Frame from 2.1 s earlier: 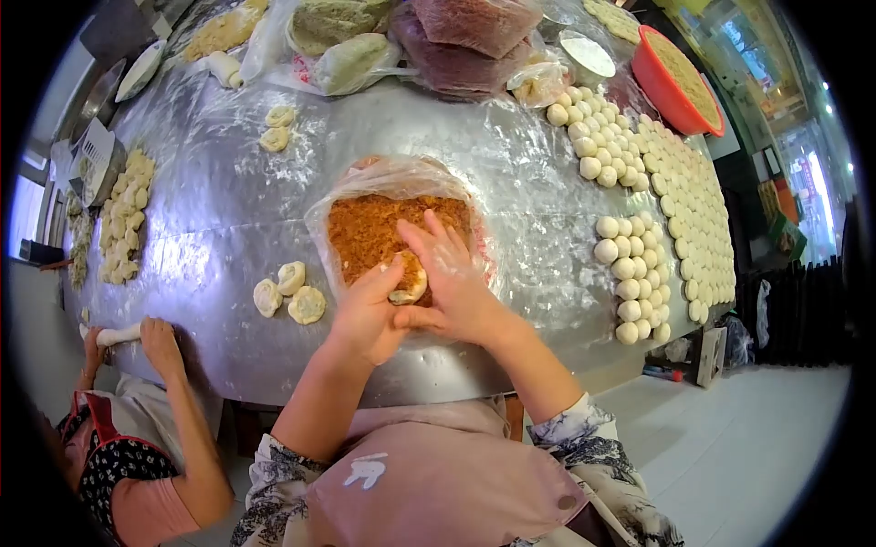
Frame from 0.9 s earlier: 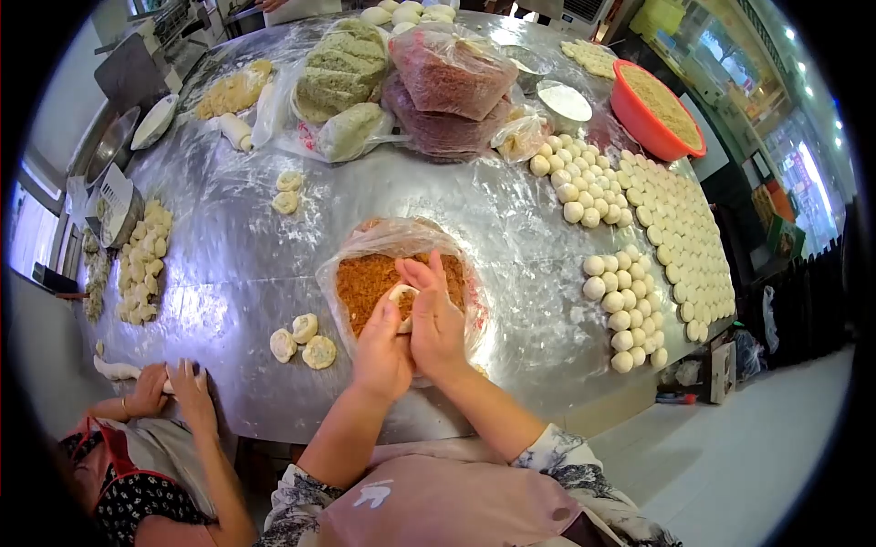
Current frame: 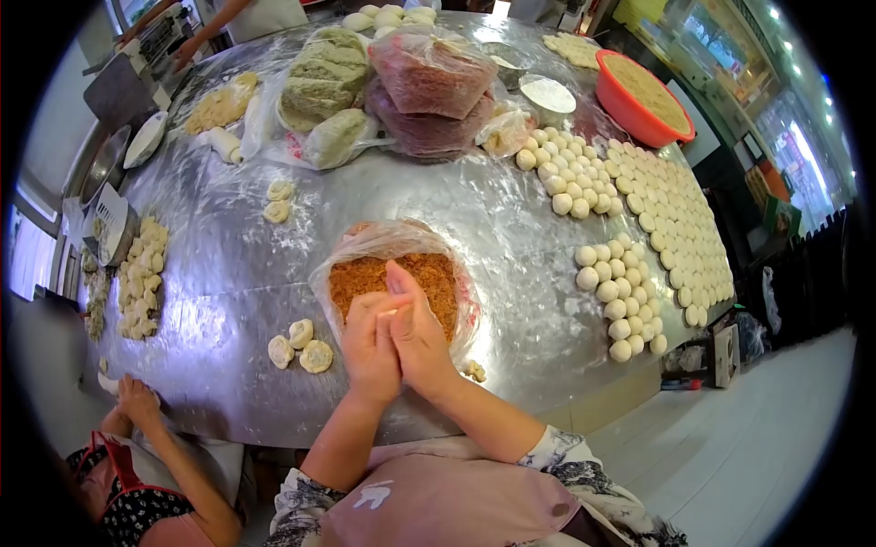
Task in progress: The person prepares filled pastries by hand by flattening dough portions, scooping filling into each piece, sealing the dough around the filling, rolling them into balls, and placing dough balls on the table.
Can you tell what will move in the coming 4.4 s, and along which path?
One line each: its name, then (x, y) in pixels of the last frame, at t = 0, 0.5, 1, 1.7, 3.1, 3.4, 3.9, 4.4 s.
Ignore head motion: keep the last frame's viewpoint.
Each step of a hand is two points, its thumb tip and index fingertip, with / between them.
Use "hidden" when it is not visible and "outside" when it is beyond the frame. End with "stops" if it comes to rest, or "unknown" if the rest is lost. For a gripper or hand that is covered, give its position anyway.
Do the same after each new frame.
filled white dough ball: (393, 321) hidden hidden (407, 349) (370, 326) (378, 313) (394, 327) (569, 304)
left hand: (391, 313)/(405, 298) (384, 352)/(380, 274) (440, 380)/(429, 319) (427, 346)/(424, 338) (320, 270)/(342, 315) (303, 287)/(370, 283) (342, 290)/(395, 293) (378, 310)/(394, 273)
right hand: (406, 305)/(401, 266) (393, 320)/(388, 289) (403, 287)/(410, 251) (413, 341)/(413, 336) (459, 330)/(465, 317) (381, 322)/(387, 296) (425, 302)/(390, 317) (563, 311)/(575, 292)

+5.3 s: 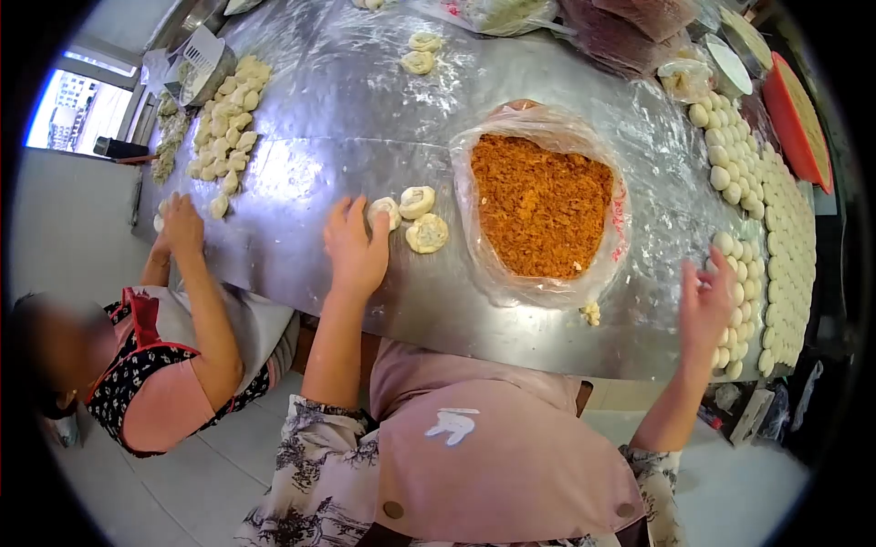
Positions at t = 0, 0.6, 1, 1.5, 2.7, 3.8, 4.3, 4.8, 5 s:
white dough portion: (383, 215) (402, 223) (545, 217) (546, 214) (555, 221) (556, 210) hidden hidden hidden
pinch of orange filling: hidden (552, 230) (585, 205) hidden (559, 218) hidden hidden hidden hidden
left hand: (377, 218)/(358, 198) (391, 203)/(412, 189) (548, 197)/(558, 192) (550, 193)/(566, 185) (551, 199)/(571, 194) (564, 206)/(580, 185) (586, 239)/(596, 182) (556, 206)/(587, 192) (570, 195)/(589, 186)
right hand: (686, 265)/(711, 250) (555, 234)/(551, 219) (580, 219)/(582, 198) (569, 215)/(561, 188) (534, 249)/(566, 179) (578, 199)/(572, 179) (581, 199)/(560, 184) (588, 190)/(591, 156) (607, 199)/(601, 143)

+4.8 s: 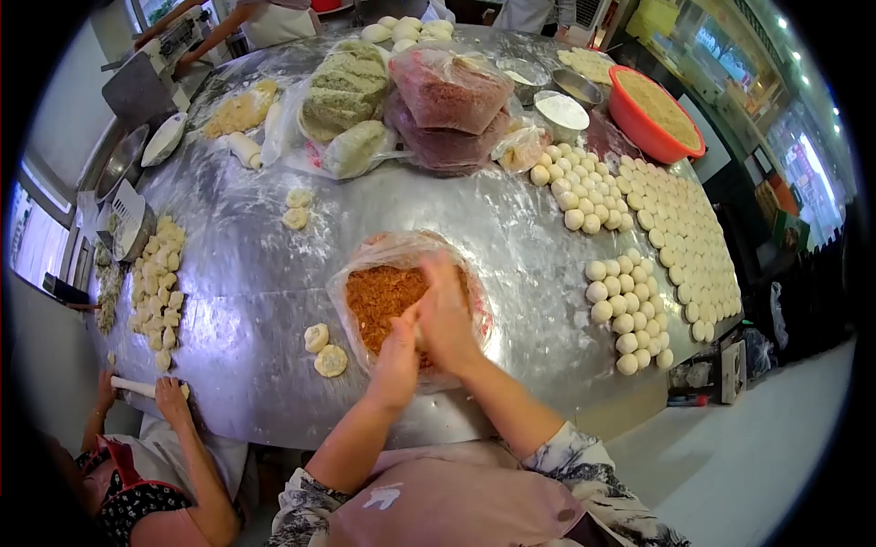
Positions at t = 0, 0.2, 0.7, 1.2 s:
white dough portion: hidden hidden (400, 319) (395, 344)
left hand: (394, 316)/(429, 294) (405, 304)/(427, 289) (340, 295)/(366, 264) (383, 325)/(416, 308)
right hand: (420, 295)/(422, 266) (421, 299)/(419, 257) (411, 310)/(400, 307) (415, 322)/(389, 333)

